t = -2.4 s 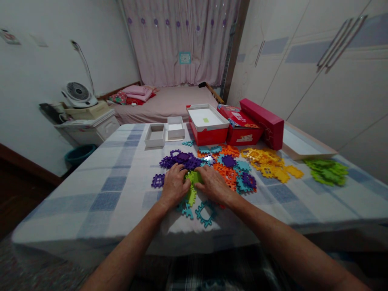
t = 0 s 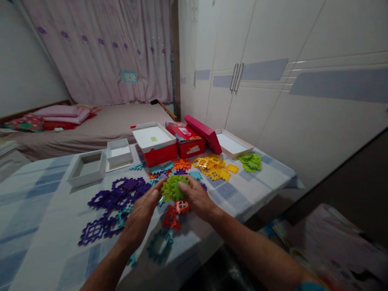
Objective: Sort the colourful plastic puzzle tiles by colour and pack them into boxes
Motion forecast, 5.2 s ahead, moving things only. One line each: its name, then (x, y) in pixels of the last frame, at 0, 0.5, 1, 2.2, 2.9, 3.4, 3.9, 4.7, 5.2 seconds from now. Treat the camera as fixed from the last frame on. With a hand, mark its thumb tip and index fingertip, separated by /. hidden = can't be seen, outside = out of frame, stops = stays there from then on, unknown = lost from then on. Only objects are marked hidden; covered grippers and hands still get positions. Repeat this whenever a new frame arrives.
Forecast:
bunch of green puzzle tiles: (174, 188) (277, 158) (261, 166) stops
solid purple square tile: (181, 175) (181, 175) (181, 175) (181, 175) (181, 175) (165, 179) (162, 181) stops
left hand: (156, 191)/(161, 179) (108, 197)/(113, 192) (116, 199)/(119, 195) (156, 227)/(158, 205) (177, 208)/(179, 196) (150, 191)/(154, 187) (159, 197)/(161, 190) (153, 196)/(158, 195) (147, 192)/(149, 186)
right hand: (181, 181)/(180, 178) (278, 162)/(282, 154) (265, 161)/(272, 155) (175, 187)/(172, 178) (188, 179)/(187, 171) (170, 179)/(173, 177) (178, 178)/(178, 181) (174, 168)/(173, 169) (168, 170)/(168, 166)

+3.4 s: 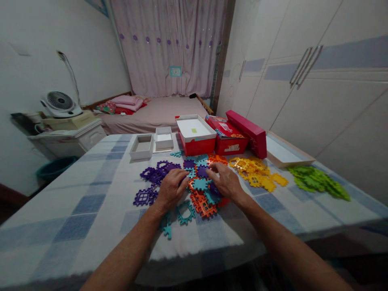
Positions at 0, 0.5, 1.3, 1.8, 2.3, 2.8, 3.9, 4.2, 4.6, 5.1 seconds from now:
bunch of teal puzzle tiles: hidden hidden (202, 163) (203, 160) (204, 163) (193, 172) (198, 163) (198, 164) (197, 167) (195, 167)
left hand: (189, 179)/(191, 176) (195, 186)/(197, 180) (189, 184)/(193, 184) (184, 179)/(186, 174) (180, 178)/(181, 173) (174, 180)/(177, 177) (184, 183)/(183, 180) (186, 186)/(185, 180) (192, 196)/(189, 178) (186, 181)/(187, 179)
right hand: (208, 172)/(209, 171) (213, 174)/(213, 176) (211, 162)/(211, 163) (205, 163)/(205, 160) (209, 163)/(202, 158) (193, 168)/(191, 166) (195, 163)/(196, 160) (197, 162)/(197, 161) (195, 166)/(195, 164) (195, 166)/(195, 165)

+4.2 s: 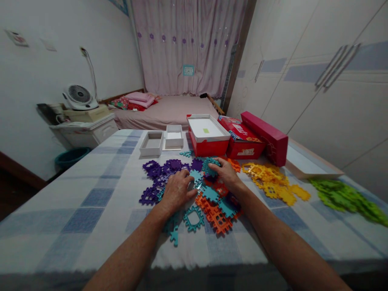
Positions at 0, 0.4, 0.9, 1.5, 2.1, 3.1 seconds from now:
bunch of teal puzzle tiles: (210, 167) (208, 169) (206, 170) (201, 172) (196, 176) (195, 179)
left hand: (195, 189)/(195, 182) (201, 200)/(199, 181) (196, 183)/(196, 181) (185, 180)/(190, 168) (187, 178)/(193, 168) (185, 178)/(190, 166)
right hand: (209, 165)/(208, 163) (206, 169)/(206, 166) (207, 168)/(206, 167) (204, 169)/(202, 165) (197, 174)/(197, 170) (195, 179)/(196, 173)

